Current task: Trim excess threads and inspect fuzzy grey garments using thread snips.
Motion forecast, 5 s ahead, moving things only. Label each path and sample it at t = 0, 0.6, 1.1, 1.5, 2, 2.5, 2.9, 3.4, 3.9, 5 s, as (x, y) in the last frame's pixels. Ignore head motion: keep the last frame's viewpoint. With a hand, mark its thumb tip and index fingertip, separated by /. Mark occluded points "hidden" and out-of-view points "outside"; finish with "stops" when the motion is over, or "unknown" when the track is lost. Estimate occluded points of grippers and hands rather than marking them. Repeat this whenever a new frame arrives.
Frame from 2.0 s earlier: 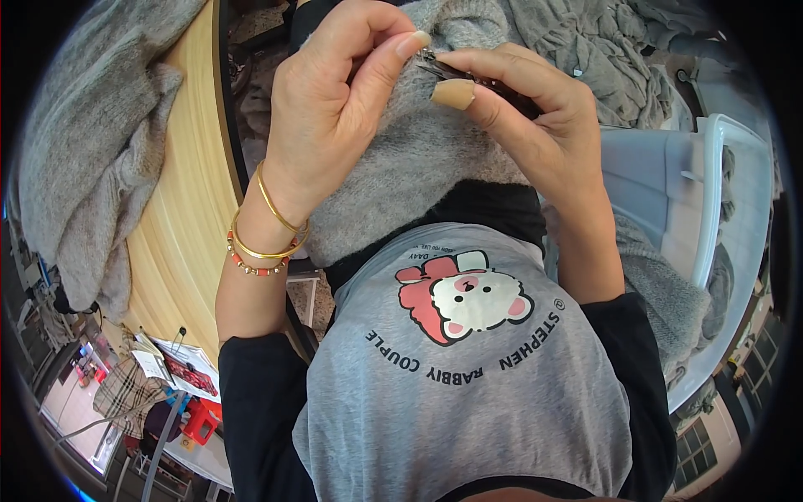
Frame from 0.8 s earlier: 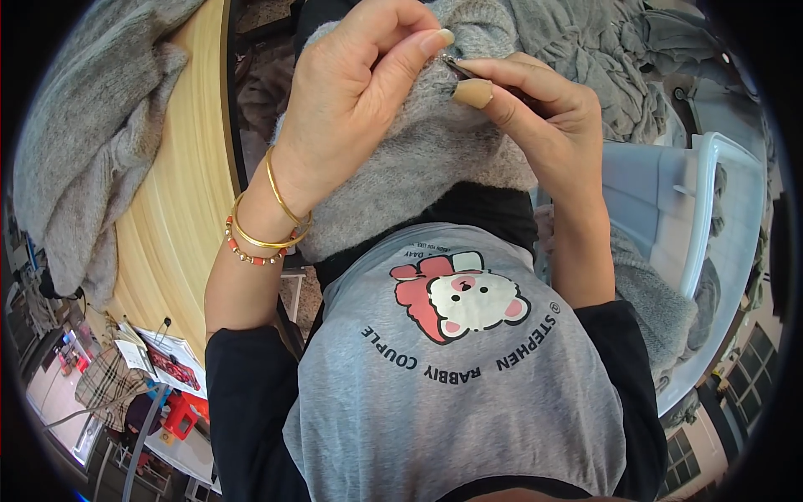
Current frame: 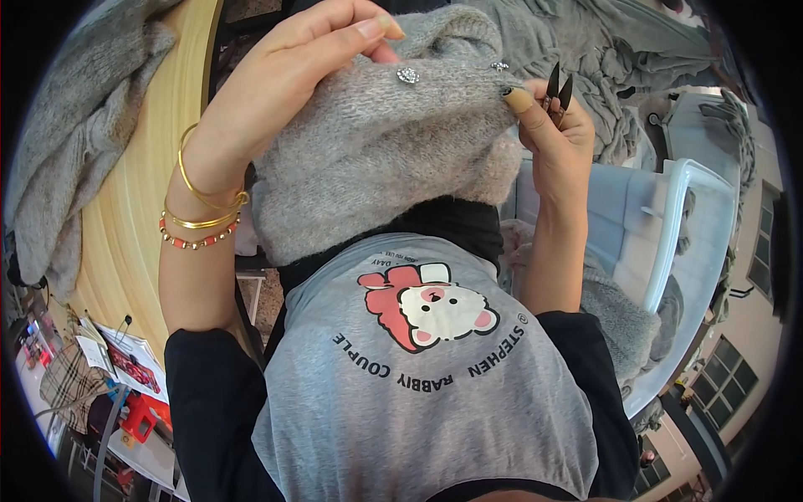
black thread snips: (556, 100) (569, 103) (529, 100) (469, 98) (460, 85) (449, 84) (462, 92) (600, 145) (580, 140) (552, 106)
fuzzy grey cardigan: (395, 138) (406, 140) (409, 139) (378, 147) (378, 148) (379, 147) (393, 149) (408, 122) (430, 118) (142, 20)
left hand: (367, 32)/(404, 42) (409, 92)/(410, 74) (415, 44)/(419, 52) (405, 21)/(407, 33) (397, 29)/(395, 40) (397, 35)/(399, 32) (406, 25)/(399, 26) (494, 125)/(503, 83) (343, 66)/(346, 36) unknown
right hand: (518, 101)/(517, 92) (534, 101)/(531, 92) (496, 101)/(503, 66) (442, 111)/(439, 62) (444, 90)/(440, 51) (438, 92)/(428, 57) (446, 94)/(434, 61) (603, 143)/(598, 119) (580, 147)/(576, 125) (564, 120)/(559, 108)

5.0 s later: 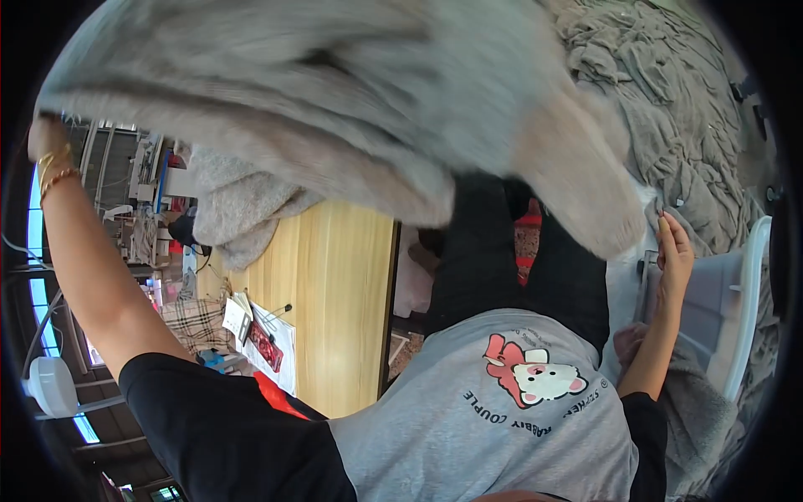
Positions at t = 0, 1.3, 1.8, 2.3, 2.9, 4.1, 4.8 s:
black thread snips: (662, 217) (682, 344) (687, 479) (717, 247) (635, 216) (649, 224) (577, 220)
fuzzy grey cardigan: (364, 100) (314, 163) stops
fuzzy grey cardigan: (693, 402) (691, 474) (628, 299) (516, 195) (480, 226) (536, 223) (487, 206)
left hand: (86, 89)/(93, 80) (672, 421)/(681, 415) (467, 89)/(572, 87) (245, 92)/(262, 71) (489, 177)/(518, 151) (547, 120)/(542, 111) (405, 225)/(408, 235)
right hand: (671, 229)/(671, 219) (661, 339)/(674, 306) outside/(741, 372) (690, 233)/(688, 167) (613, 220)/(609, 188) (628, 228)/(627, 211) (547, 228)/(546, 187)

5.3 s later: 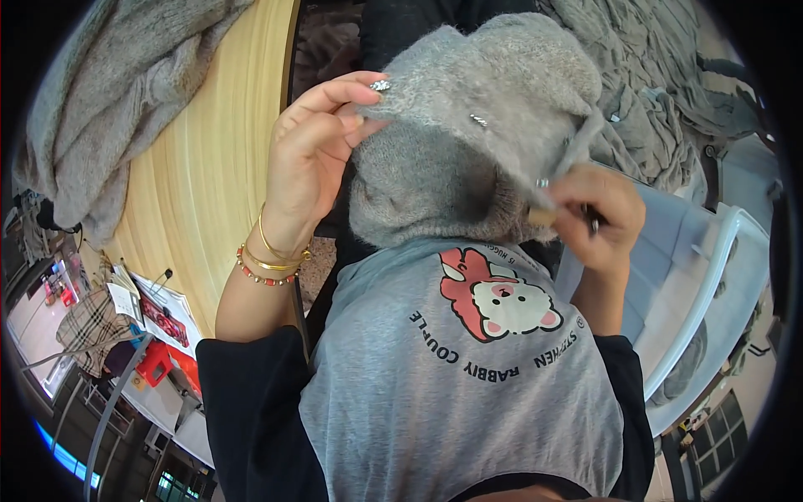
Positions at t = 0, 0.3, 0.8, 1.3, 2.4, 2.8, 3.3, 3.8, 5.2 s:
black thread snips: (590, 218) (486, 221) (524, 184) (523, 151) (529, 141) (527, 143) (500, 143) (521, 151) (508, 168)
fuzzy grey cardigan: (470, 132) (471, 137) (471, 139) (459, 151) (458, 154) (463, 148) (471, 160) (471, 178) (466, 187)
left hand: (358, 117)/(367, 92) (377, 114)/(374, 80) (390, 117)/(394, 81) (378, 108)/(386, 95) (388, 121)/(395, 112) (374, 121)/(377, 117) (414, 145)/(411, 144) (427, 128)/(431, 125) (425, 132)/(432, 124)
right hand: (554, 211)/(548, 194) (485, 230)/(471, 206) (504, 201)/(486, 171) (497, 165)/(477, 141) (497, 149)/(486, 130) (498, 152)/(484, 130) (462, 162)/(452, 119) (480, 159)/(477, 123) (495, 173)/(485, 141)

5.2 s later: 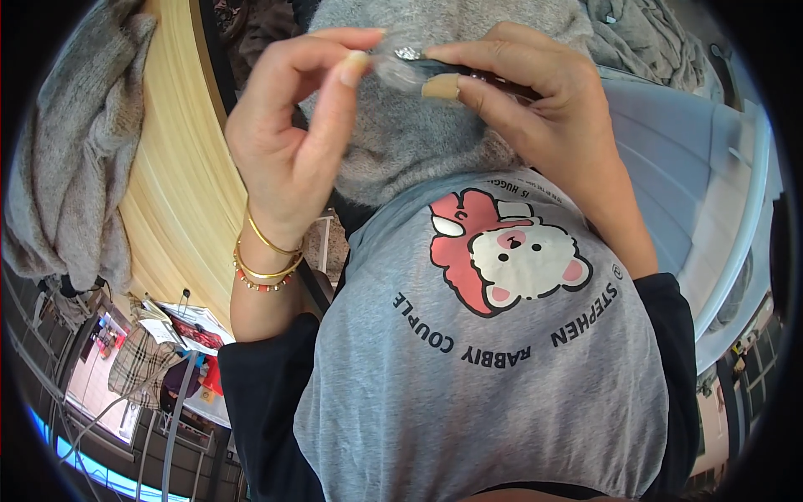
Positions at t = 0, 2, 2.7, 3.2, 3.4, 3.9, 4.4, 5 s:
black thread snips: (479, 77) (528, 75) (498, 72) (573, 61) (587, 83) (566, 157) (557, 172) (573, 70)
fuzzy grey cardigan: (427, 113) (450, 107) (447, 114) (469, 102) (474, 89) (478, 74) (480, 87) (469, 84)
left hand: (351, 67)/(356, 55) (412, 37)/(422, 27) (419, 66)/(432, 60) (457, 78)/(450, 47) (476, 108)/(470, 62) (490, 109)/(497, 96) (484, 127)/(503, 96) (364, 61)/(389, 47)
right hand: (466, 88)/(438, 53) (511, 93)/(494, 49) (490, 90)/(472, 46) (548, 93)/(534, 37) (568, 93)/(569, 71) (560, 163)/(564, 147) (549, 173)/(550, 159) (559, 76)/(557, 46)

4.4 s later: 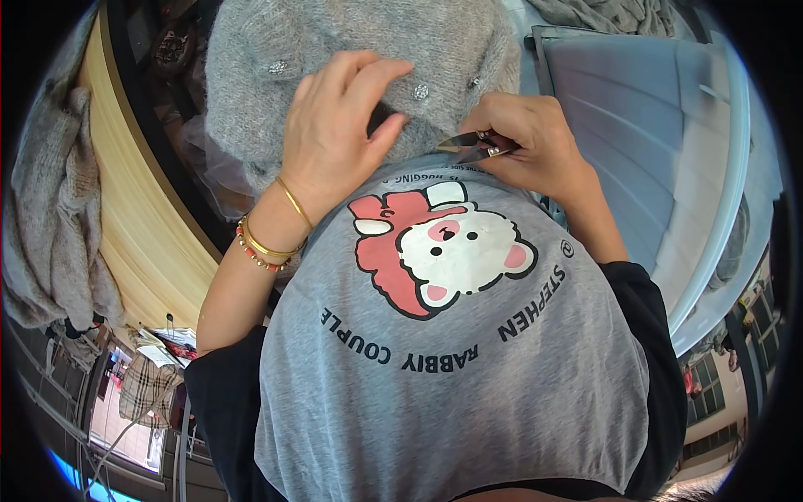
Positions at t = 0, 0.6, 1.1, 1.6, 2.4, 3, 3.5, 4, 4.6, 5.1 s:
black thread snips: (483, 146) (486, 28) (386, 222) (365, 155) (393, 136) (398, 140) (402, 131) (406, 125) (361, 103) (349, 88)
fuzzy grey cardigan: (376, 75) (358, 78) (271, 63) (322, 65) (374, 67) (366, 68) (367, 55) (359, 55) (370, 17) (387, 11)
left hand: (392, 114)/(400, 78) (229, 97)/(225, 86) (60, 184)/(45, 206) (119, 130)/(106, 129) (180, 116)/(192, 93) (182, 101)/(192, 84) (192, 96)/(185, 87) (257, 78)/(244, 71) (231, 96)/(214, 67) (247, 86)/(217, 55)
right hand: (477, 148)/(470, 132) (471, 39)/(461, 8) (359, 174)/(348, 163) (372, 147)/(344, 141) (412, 131)/(362, 115) (414, 135)/(373, 119) (419, 134)/(382, 117) (417, 126)/(384, 112) (368, 115)/(355, 99) (350, 107)/(345, 86)

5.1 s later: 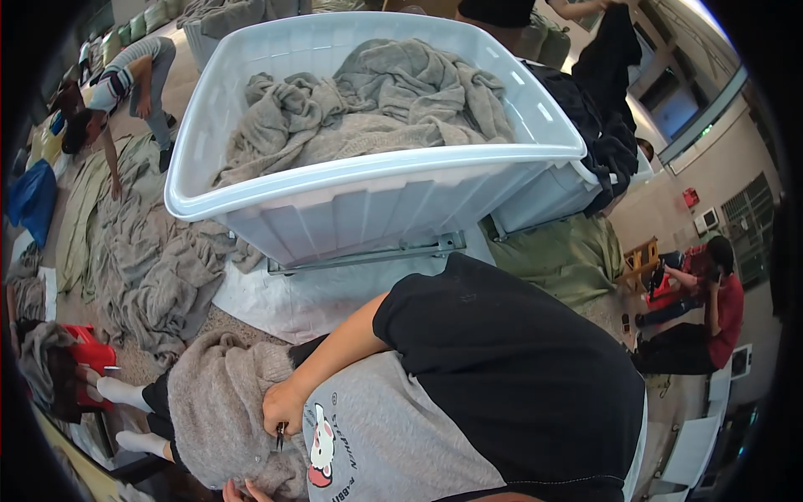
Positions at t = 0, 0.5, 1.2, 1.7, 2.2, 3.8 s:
black thread snips: (280, 434) (293, 422) (269, 370) (278, 408) (253, 328) hidden
fuzzy grey cardigan: (232, 408) (236, 413) outside outside stops
fuzzy grey cardigan: (370, 138) (370, 138) (370, 138) (370, 138) (370, 138) (349, 100)
left hand: (248, 481)/(230, 484) (270, 463)/(242, 459) unknown
right hand: (291, 437)/(280, 435) (302, 424)/(291, 424) (276, 376)/(266, 382) (282, 426)/(276, 423) (256, 335)/(246, 332) (356, 26)/(352, 26)

